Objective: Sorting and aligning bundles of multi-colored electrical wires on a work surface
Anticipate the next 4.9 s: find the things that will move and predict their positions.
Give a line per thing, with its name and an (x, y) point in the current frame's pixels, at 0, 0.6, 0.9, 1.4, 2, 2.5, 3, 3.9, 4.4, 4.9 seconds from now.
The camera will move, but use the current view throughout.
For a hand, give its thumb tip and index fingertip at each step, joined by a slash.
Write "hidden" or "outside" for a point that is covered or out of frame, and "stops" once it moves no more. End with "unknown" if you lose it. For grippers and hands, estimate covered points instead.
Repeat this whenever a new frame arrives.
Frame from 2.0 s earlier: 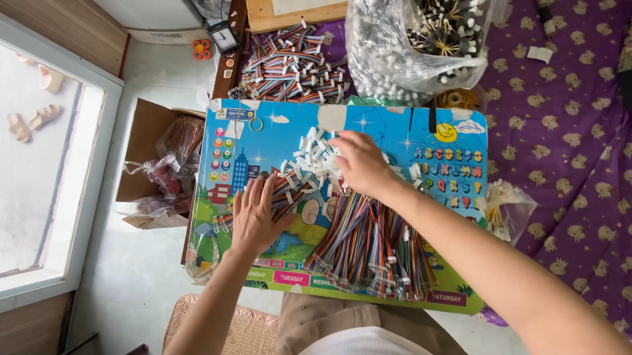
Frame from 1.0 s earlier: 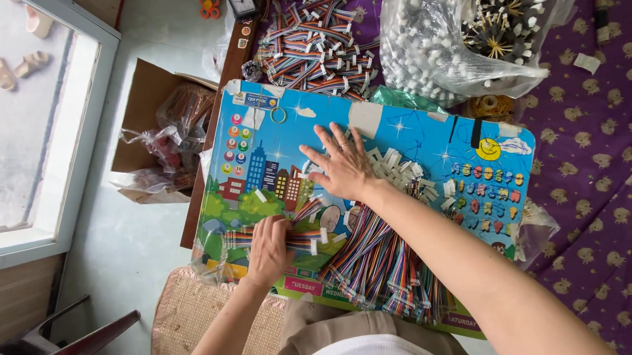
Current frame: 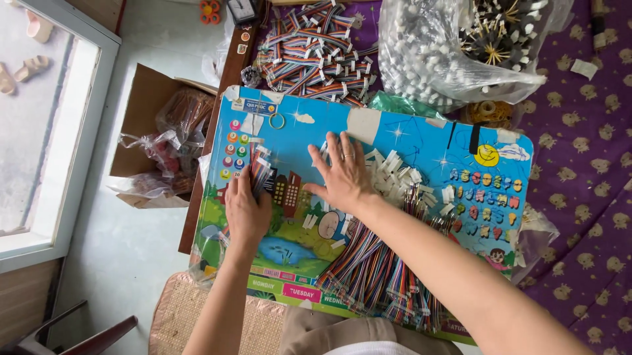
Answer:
handful of white plastic connectors: hidden hidden hidden (441, 189) (427, 295) outside hidden hidden hidden hidden
multi-colored wire ribbon: hidden hidden hidden hidden (356, 263) (397, 294) (397, 306) (417, 318) outside outside
left hand: (262, 194)/(247, 167) (320, 158)/(315, 136) (337, 178)/(343, 163) (350, 285)/(336, 268) (341, 270)/(336, 282) (396, 324)/(385, 328) (410, 318)/(418, 309) (440, 338)/(445, 343) outside outside
right hand: (303, 186)/(312, 149) (328, 171)/(330, 173) (340, 165)/(336, 169) (445, 153)/(430, 162) (424, 273)/(412, 257) (401, 345)/outside outside outside (480, 327)/(470, 345) (486, 333)/(465, 324)

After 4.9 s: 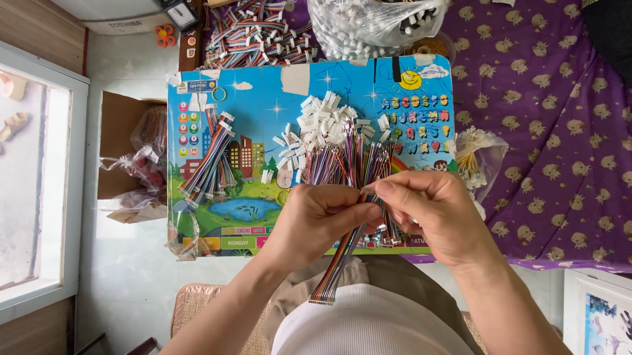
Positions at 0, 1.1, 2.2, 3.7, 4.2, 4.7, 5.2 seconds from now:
handful of white plastic connectors: hidden hidden (386, 222) (408, 236) stops
multi-colored wire ribbon: (345, 247) (328, 247) (320, 247) (306, 255) (305, 257) (303, 255) (305, 251)
small white connector housing: hidden hidden (365, 201) (373, 232) stops
left hand: (380, 208)/(363, 231) (378, 214)/(377, 225) (368, 232)/(373, 234) (361, 250)/(364, 251) stops
right hand: (384, 187)/(371, 189) (367, 192)/(360, 197) (370, 193)/(359, 191) (382, 234)/(369, 227) stops

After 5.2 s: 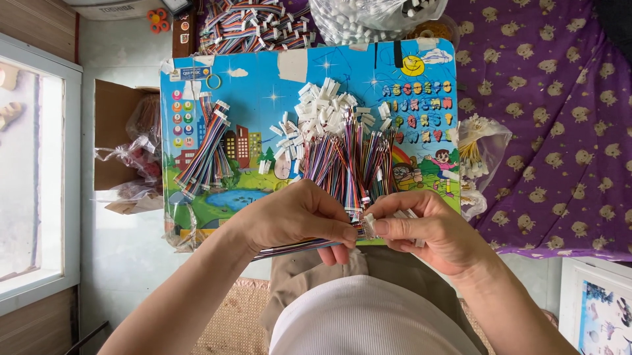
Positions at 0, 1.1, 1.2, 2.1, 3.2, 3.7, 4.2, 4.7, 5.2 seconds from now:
handful of white plastic connectors: (410, 226) (408, 228) (407, 226) (404, 218) (394, 220) (400, 228) stops
multi-colored wire ribbon: (301, 245) (302, 247) (302, 247) (300, 243) (281, 230) (298, 229) (302, 230) (304, 226) (300, 221)
small white connector housing: (369, 226) (369, 228) (368, 227) (363, 226) (356, 218) (360, 211) (361, 215) (365, 210) (363, 210)
left hand: (357, 241)/(358, 245) (356, 242)/(358, 246) (355, 240)/(359, 244) (355, 237)/(356, 240) (344, 224)/(344, 239) (337, 197)/(341, 211) (344, 195)/(342, 213) (348, 197)/(345, 212) (354, 199)/(352, 212)
right hand: (376, 228)/(368, 219) (375, 232)/(366, 224) (373, 230)/(364, 222) (365, 229)/(364, 223) (354, 225)/(353, 218) (365, 215)/(358, 208) (366, 222)/(359, 216) (374, 216)/(365, 212) (370, 215)/(362, 208)

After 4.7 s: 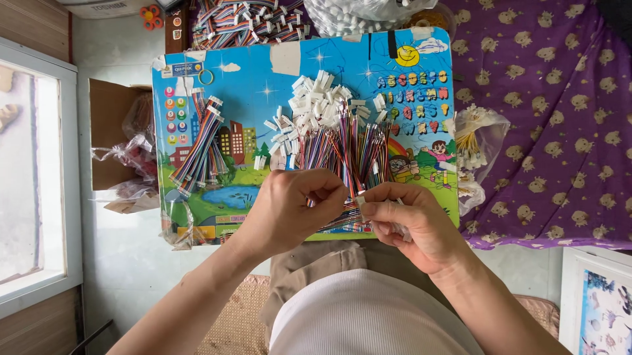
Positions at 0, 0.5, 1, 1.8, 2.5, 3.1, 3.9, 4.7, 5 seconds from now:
handful of white plastic connectors: (400, 229) (398, 225) (392, 204) (393, 207) (403, 205) (382, 214) hidden hidden hidden
multi-colored wire ribbon: (296, 221) (295, 212) (284, 210) (284, 212) (239, 167) (220, 147) stops
multi-colored wire ribbon: hidden hidden hidden hidden hidden (309, 179) (330, 165) (330, 220) (327, 230)
small white connector housing: (360, 204) (359, 202) (357, 203) (357, 204) (295, 155) (244, 114) stops
left hand: (341, 190)/(338, 206) (347, 192)/(346, 206) (342, 203)/(345, 217) (336, 211)/(328, 228) (278, 145)/(284, 152) (303, 201)/(291, 202) (348, 207)/(351, 219) (365, 181)/(361, 192) (373, 187)/(352, 213)
right hand: (368, 210)/(360, 205) (365, 209)/(357, 201) (358, 209)/(355, 201) (358, 211)/(354, 200) (384, 169)/(372, 169) (361, 192)/(349, 193) (333, 215)/(331, 228) (361, 155)/(348, 164) (362, 166)/(349, 170)

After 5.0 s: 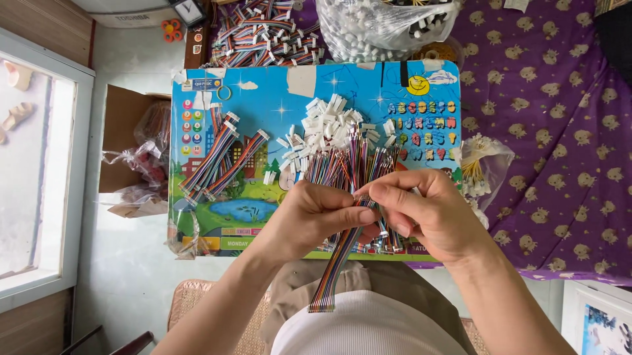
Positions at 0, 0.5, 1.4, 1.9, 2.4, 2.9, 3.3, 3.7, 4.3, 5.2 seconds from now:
handful of white plastic connectors: hidden (413, 194) (405, 209) (402, 216) (400, 229) (410, 237) (413, 234) (414, 233) (410, 230) (400, 228)
multi-colored wire ribbon: (339, 251) (341, 247) (330, 239) (320, 241) (313, 244) (309, 248) (306, 248) (306, 249) (304, 249) (296, 242)
small white connector housing: hidden hidden hidden (380, 206) (376, 216) (373, 226) (373, 232) (375, 235) (372, 236) (361, 231)
left hand: (387, 213)/(364, 236) (384, 206)/(375, 226) (377, 203)/(381, 207) (363, 215)/(364, 224) (363, 225)/(366, 235) (360, 246)/(363, 249) (361, 249)/(361, 251) (362, 252)/(362, 255) (360, 251)/(361, 253) (355, 238)/(356, 244)
right hand: (375, 191)/(362, 193) (372, 184)/(367, 185) (372, 183)/(366, 186) (392, 201)/(378, 190) (373, 229)/(366, 220) (383, 230)/(372, 221) (382, 237)/(373, 227) (383, 238)/(375, 228) (377, 237)/(370, 229) (362, 238)/(361, 231)

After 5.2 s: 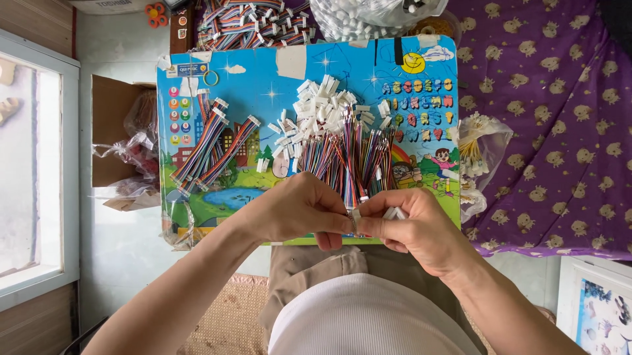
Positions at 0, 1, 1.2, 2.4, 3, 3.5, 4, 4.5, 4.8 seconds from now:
multi-colored wire ribbon: (288, 233) (294, 223) (290, 225) (276, 225) (285, 215) (292, 198) (292, 202) (290, 201) (293, 188)
small white connector housing: (355, 219) (358, 209) (359, 208) (351, 211) (356, 201) (367, 197) (367, 200) (363, 199) (364, 194)
left hand: (349, 227)/(351, 232) (337, 201)/(341, 213) (339, 208)/(343, 225) (333, 213)/(328, 236) (342, 205)/(328, 219) (351, 204)/(344, 205) (353, 210)/(342, 211) (346, 203)/(338, 212) (342, 207)/(336, 214)
right hand: (357, 226)/(355, 219) (361, 215)/(356, 207) (363, 214)/(358, 208) (349, 216)/(346, 207) (360, 207)/(356, 196) (370, 200)/(369, 193) (373, 203)/(370, 195) (366, 203)/(364, 194) (366, 199)/(365, 191)

